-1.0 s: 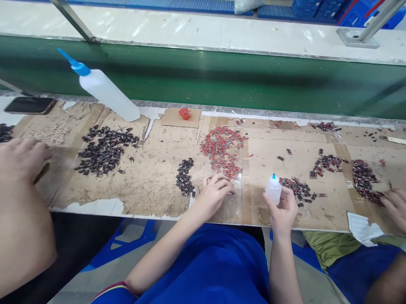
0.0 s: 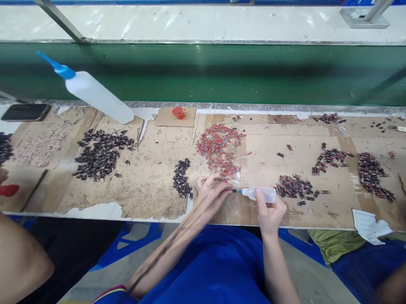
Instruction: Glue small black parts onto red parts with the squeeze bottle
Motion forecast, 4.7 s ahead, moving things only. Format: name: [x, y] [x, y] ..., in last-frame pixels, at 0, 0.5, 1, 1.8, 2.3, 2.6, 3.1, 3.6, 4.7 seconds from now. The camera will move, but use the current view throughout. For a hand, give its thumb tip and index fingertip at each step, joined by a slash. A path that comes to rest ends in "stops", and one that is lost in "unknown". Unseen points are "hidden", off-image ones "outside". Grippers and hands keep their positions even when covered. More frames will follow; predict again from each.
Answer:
small glue squeeze bottle with blue tip: [261, 194] [262, 194] [262, 194] [254, 178] stops
small black part: [233, 191] [234, 191] [234, 190] [231, 191] [231, 191] [231, 192] [235, 196] [235, 199] hidden
left hand: [230, 189]/[232, 189] [229, 189]/[231, 190] [229, 189]/[232, 191] [218, 189]/[226, 191] [230, 196]/[234, 193] [226, 191]/[230, 191] [231, 195]/[236, 193] [233, 200]/[237, 199] [216, 180]/[219, 179]
right hand: [256, 188]/[253, 192] [257, 188]/[254, 191] [259, 189]/[257, 192] [249, 188]/[274, 175] [242, 196]/[240, 196] [241, 196]/[237, 189] [240, 198]/[236, 193] [237, 202]/[233, 197] [246, 182]/[254, 174]

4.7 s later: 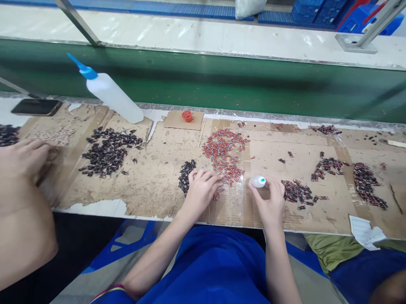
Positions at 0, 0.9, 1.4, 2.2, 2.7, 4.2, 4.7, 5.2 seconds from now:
small glue squeeze bottle with blue tip: [258, 182] [283, 197] [276, 199] [255, 202] [253, 201] [261, 179] stops
left hand: [221, 182]/[223, 181] [193, 186]/[196, 191] [227, 196]/[233, 201] [225, 200]/[229, 200] [225, 201]/[228, 201] [214, 181]/[219, 183] [232, 198]/[234, 193] [228, 196]/[232, 199]
right hand: [250, 185]/[257, 178] [275, 193]/[278, 190] [275, 194]/[271, 193] [252, 196]/[248, 200] [250, 195]/[246, 200] [256, 187]/[289, 182] [238, 196]/[236, 197] [237, 197]/[235, 198]

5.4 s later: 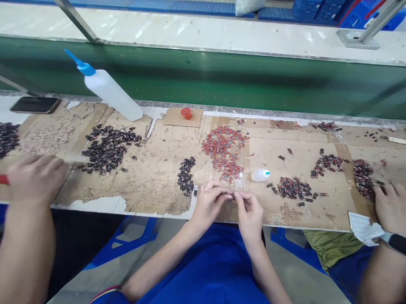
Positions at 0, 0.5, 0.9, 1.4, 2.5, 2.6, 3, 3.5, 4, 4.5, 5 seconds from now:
small glue squeeze bottle with blue tip: [260, 175] [260, 175] [260, 175] [259, 177] [265, 195] [262, 194] [259, 193] [258, 194] [277, 190] [264, 177] [266, 180]
small black part: [232, 195] [236, 194] [254, 198] hidden hidden hidden hidden hidden hidden hidden hidden
small red part: [233, 194] [236, 193] [255, 198] hidden hidden hidden hidden hidden hidden hidden hidden
left hand: [230, 193]/[232, 196] [233, 197]/[235, 196] [235, 198]/[235, 179] [195, 190]/[196, 193] [231, 192]/[235, 190] [230, 192]/[236, 190] [230, 192]/[236, 191] [230, 192]/[235, 191] [226, 190]/[228, 185] [218, 185]/[220, 187] [215, 185]/[222, 186]
right hand: [236, 194]/[235, 198] [238, 196]/[237, 198] [258, 198]/[260, 196] [251, 178]/[261, 173] [258, 189]/[257, 194] [255, 188]/[254, 192] [252, 187]/[251, 192] [252, 188]/[251, 193] [268, 189]/[272, 185] [253, 176]/[272, 172] [241, 205]/[246, 203]

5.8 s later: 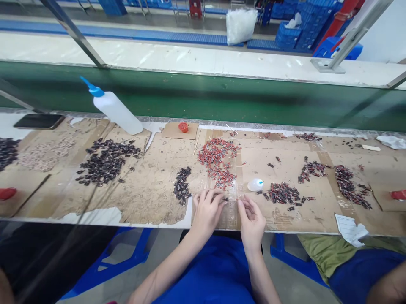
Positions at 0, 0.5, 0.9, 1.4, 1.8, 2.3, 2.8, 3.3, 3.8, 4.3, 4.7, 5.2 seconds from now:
small glue squeeze bottle with blue tip: [255, 185] [255, 185] [255, 185] [255, 185] [255, 185] [255, 185] [255, 185] [264, 188] [267, 202] [253, 198] [249, 196] [250, 197]
small black part: [226, 199] [228, 210] [224, 221] [226, 217] [227, 207] [233, 207] hidden hidden hidden hidden hidden hidden
small red part: hidden [231, 210] [226, 220] [228, 217] [229, 207] [234, 207] hidden hidden hidden hidden hidden hidden
left hand: [224, 200]/[226, 198] [219, 210]/[228, 209] [219, 221]/[226, 220] [223, 218]/[228, 215] [224, 210]/[229, 206] [231, 210]/[235, 208] [190, 179]/[197, 176] [188, 164]/[193, 169] [230, 196]/[231, 197] [223, 196]/[228, 194] stops
right hand: [240, 201]/[241, 197] [232, 212]/[231, 205] [227, 226]/[224, 214] [230, 227]/[224, 213] [230, 216]/[224, 206] [235, 213]/[231, 206] [265, 197]/[279, 187] [254, 191]/[264, 188] [260, 199]/[264, 196] [250, 191]/[248, 197] [245, 191]/[244, 196] [247, 191]/[245, 195]

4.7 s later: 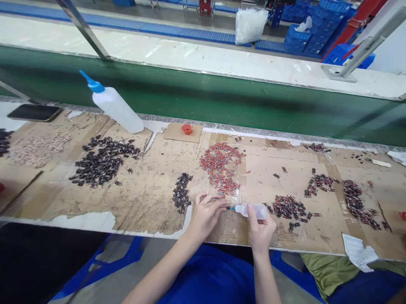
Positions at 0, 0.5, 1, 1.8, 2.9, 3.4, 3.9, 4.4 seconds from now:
small glue squeeze bottle with blue tip: [252, 210] [253, 211] [273, 214] [255, 193] stops
small black part: [228, 208] [228, 208] [228, 208] [225, 209] [229, 210] [229, 215] [227, 216] [260, 212]
small red part: hidden hidden hidden hidden [232, 209] [230, 212] [228, 213] [262, 211]
left hand: [223, 205]/[228, 206] [222, 205]/[228, 207] [223, 207]/[228, 207] [218, 198]/[227, 197] [223, 207]/[229, 208] [226, 212]/[231, 213] [225, 217]/[228, 214] [218, 207]/[222, 193]
right hand: [249, 205]/[246, 208] [250, 205]/[247, 208] [271, 210]/[269, 208] [248, 217]/[266, 210] [231, 212]/[231, 209] [231, 216]/[227, 211] [230, 219]/[224, 218] [264, 218]/[262, 213]

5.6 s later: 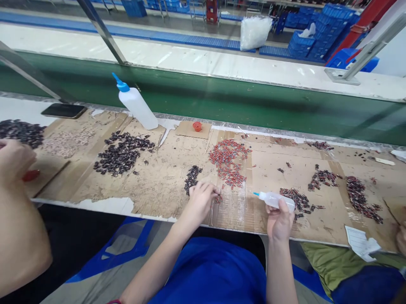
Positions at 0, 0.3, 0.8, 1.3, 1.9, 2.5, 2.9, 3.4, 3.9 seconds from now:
small glue squeeze bottle with blue tip: [278, 201] [267, 205] [255, 199] [256, 198] [258, 199] [257, 187] stops
left hand: [214, 192]/[218, 196] [230, 196]/[233, 196] [228, 195]/[232, 187] [227, 194]/[232, 189] [228, 194]/[232, 189] [234, 188]/[232, 189] [232, 189]/[235, 193] [228, 195]/[232, 196] [230, 196]/[234, 199]
right hand: [279, 197]/[274, 197] [267, 199]/[264, 203] [251, 193]/[250, 198] [253, 192]/[251, 197] [258, 193]/[256, 197] [249, 187]/[265, 188] [243, 200]/[251, 193] [241, 198]/[238, 196] [238, 199]/[235, 200]

